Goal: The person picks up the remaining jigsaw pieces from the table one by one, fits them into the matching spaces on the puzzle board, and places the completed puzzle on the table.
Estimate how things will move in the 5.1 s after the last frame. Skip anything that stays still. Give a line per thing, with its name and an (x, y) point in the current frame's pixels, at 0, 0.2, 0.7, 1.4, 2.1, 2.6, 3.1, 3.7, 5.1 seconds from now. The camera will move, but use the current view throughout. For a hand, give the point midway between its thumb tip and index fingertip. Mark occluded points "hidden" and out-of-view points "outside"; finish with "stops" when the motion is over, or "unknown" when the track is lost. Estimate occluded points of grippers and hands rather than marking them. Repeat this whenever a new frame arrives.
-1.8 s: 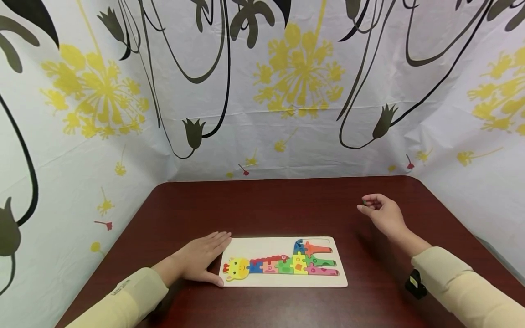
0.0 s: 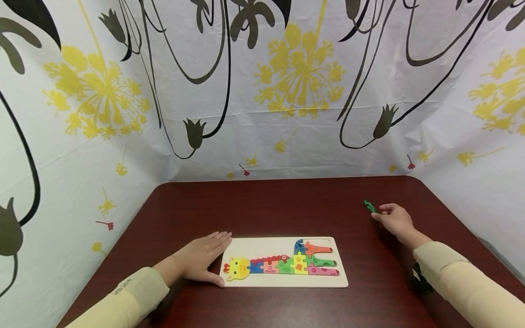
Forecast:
dark green giraffe leg puzzle piece: (372, 209) (372, 209) (373, 209) (373, 209) (371, 208) (371, 206) (367, 202) (361, 199) (337, 210)
right hand: (382, 212) (382, 213) (381, 215) (381, 216) (381, 216) (381, 214) (378, 208) (372, 205) (349, 213)

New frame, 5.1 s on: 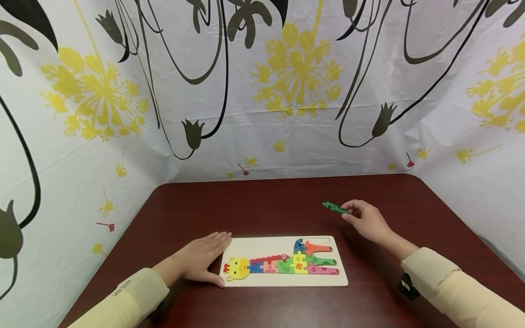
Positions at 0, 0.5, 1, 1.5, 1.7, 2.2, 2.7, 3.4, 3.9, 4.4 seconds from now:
dark green giraffe leg puzzle piece: (336, 209) (329, 216) (322, 224) (317, 232) (316, 234) (315, 235) stops
right hand: (348, 212) (341, 219) (333, 227) (328, 233) (327, 234) (326, 236) stops

